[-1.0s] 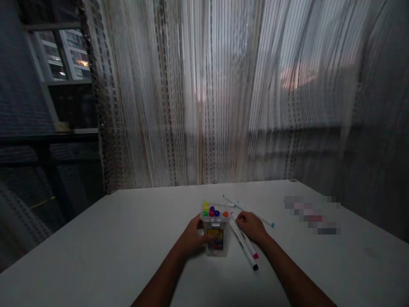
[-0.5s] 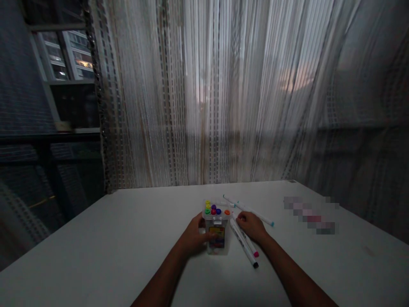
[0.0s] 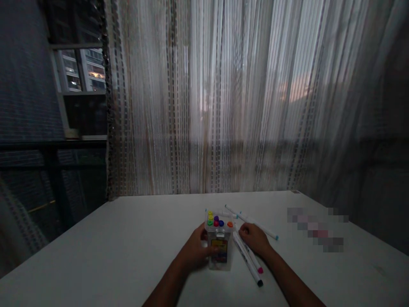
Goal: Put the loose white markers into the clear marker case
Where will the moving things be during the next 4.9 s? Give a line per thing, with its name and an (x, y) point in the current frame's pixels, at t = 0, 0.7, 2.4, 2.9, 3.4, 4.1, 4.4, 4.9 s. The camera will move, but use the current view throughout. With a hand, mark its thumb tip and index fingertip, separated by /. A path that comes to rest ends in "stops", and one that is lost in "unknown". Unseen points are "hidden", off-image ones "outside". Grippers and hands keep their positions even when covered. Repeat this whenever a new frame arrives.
clear plastic marker case: (220, 245) (219, 246) (218, 244) (220, 243) (219, 239) (218, 234) (219, 228) (219, 228)
white marker with pink cap: (249, 252) (254, 214) (217, 213) stops
white marker with black cap: (247, 259) (247, 259) hidden (237, 255) (233, 243) (229, 238) stops
left hand: (220, 251)/(217, 226) (220, 249)/(217, 225) (219, 246)/(217, 224) (220, 245)/(217, 225) (219, 240)/(215, 223) (217, 237)/(209, 215) (200, 220)/(194, 231) (219, 252)/(214, 254)
right hand: (242, 229)/(240, 232) (249, 205)/(249, 207) (229, 234)/(228, 235) (233, 224)/(229, 218) (237, 218)/(237, 219) (236, 217)/(238, 220) stops

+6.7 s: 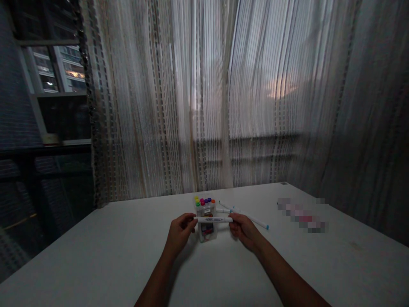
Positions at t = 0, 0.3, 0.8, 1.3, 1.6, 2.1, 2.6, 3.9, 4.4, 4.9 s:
white marker with black cap: (213, 220) (213, 220) (213, 219) (212, 219) (212, 219) (212, 219) (209, 229) (236, 234) (224, 237) (231, 242)
left hand: (198, 219)/(196, 218) (196, 218)/(194, 218) (195, 216)/(194, 218) (194, 216)/(194, 218) (194, 216)/(194, 218) (197, 220)/(196, 219) (205, 232)/(207, 229) (214, 245)/(215, 244) (214, 238)/(216, 236) (210, 240)/(211, 239)
right hand: (229, 214)/(230, 218) (229, 215)/(230, 218) (229, 213)/(231, 218) (228, 213)/(232, 217) (228, 214)/(231, 217) (228, 217)/(228, 216) (222, 225)/(223, 227) (228, 211)/(225, 215) (211, 237)/(210, 247) (213, 241)/(209, 238)

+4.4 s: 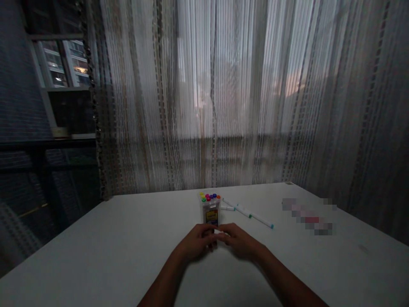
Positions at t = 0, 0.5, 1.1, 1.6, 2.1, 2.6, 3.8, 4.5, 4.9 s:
white marker with black cap: (228, 235) (236, 240) (233, 240) (235, 240) (237, 238) (237, 238) (237, 238) (237, 237) (234, 237)
left hand: (219, 235)/(220, 233) (214, 236)/(215, 236) (214, 235)/(212, 235) (216, 238)/(214, 237) stops
right hand: (215, 233)/(214, 243) (217, 238)/(212, 235) (214, 238)/(213, 237) (211, 241)/(214, 240) (212, 238)/(220, 239) (212, 238)/(220, 239) (212, 238)/(220, 240) (213, 237)/(220, 240) (211, 235)/(217, 237)

